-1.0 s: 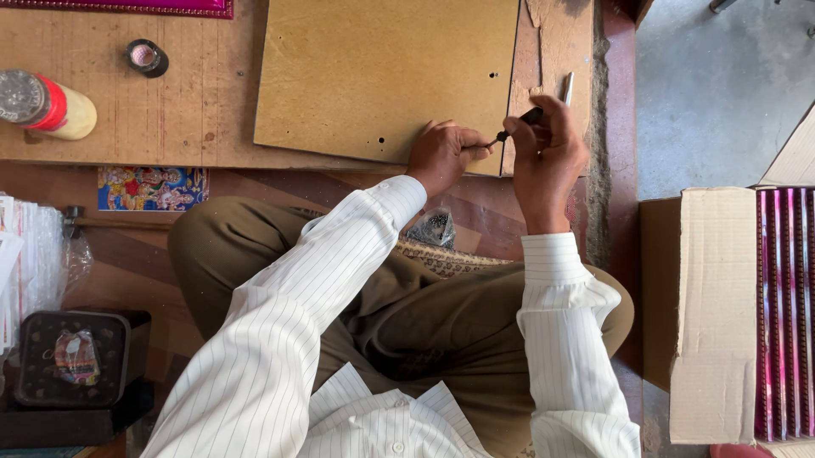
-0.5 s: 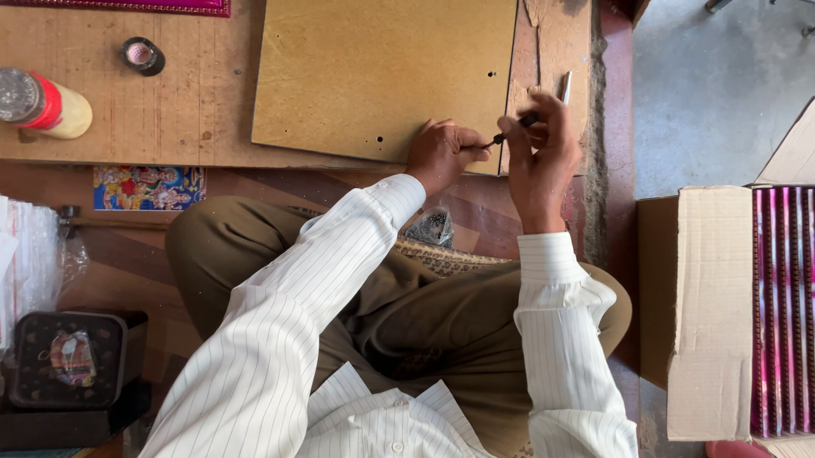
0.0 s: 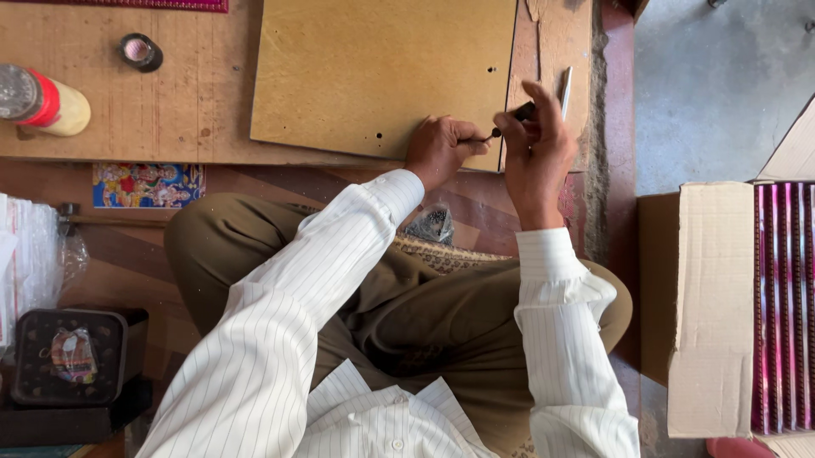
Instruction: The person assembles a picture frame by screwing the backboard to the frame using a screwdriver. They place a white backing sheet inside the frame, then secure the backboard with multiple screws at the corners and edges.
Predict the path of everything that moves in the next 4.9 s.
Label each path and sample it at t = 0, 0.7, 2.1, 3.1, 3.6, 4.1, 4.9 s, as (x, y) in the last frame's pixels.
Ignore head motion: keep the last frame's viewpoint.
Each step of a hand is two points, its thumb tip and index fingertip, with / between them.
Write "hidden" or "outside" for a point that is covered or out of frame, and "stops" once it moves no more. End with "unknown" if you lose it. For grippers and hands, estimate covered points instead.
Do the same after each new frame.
right hand: (504, 115)/(519, 103) (519, 113)/(520, 94) (509, 119)/(510, 101) (513, 124)/(513, 97) (504, 129)/(518, 126) (506, 129)/(510, 122) (513, 128)/(517, 105)

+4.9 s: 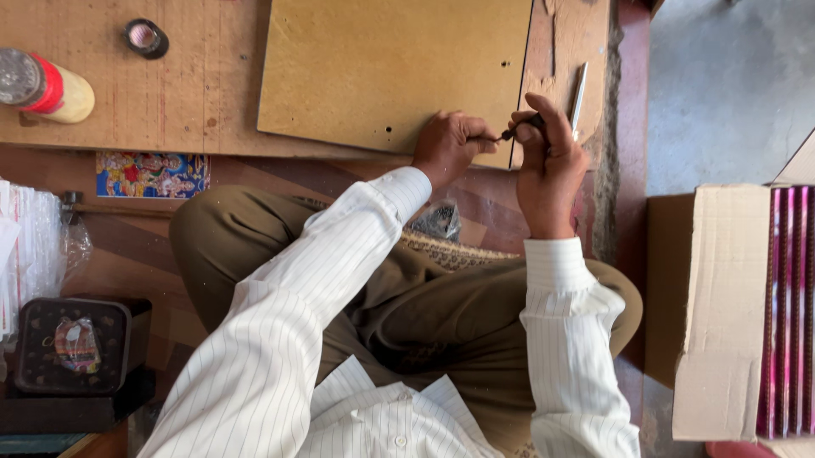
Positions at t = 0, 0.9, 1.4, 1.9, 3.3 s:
black-handled screwdriver: (514, 130) (516, 133) (515, 135) (516, 136) (499, 164)
picture frame with tan backboard: (395, 59) (395, 59) (395, 59) (395, 59) (414, 36)
left hand: (495, 147)/(493, 140) (494, 128)/(497, 128) (494, 131)/(497, 128) (494, 134)/(497, 129) (468, 143)/(477, 127)
right hand: (528, 125)/(533, 102) (521, 117)/(535, 120) (517, 116)/(535, 128) (521, 114)/(540, 130) (489, 168)/(490, 163)

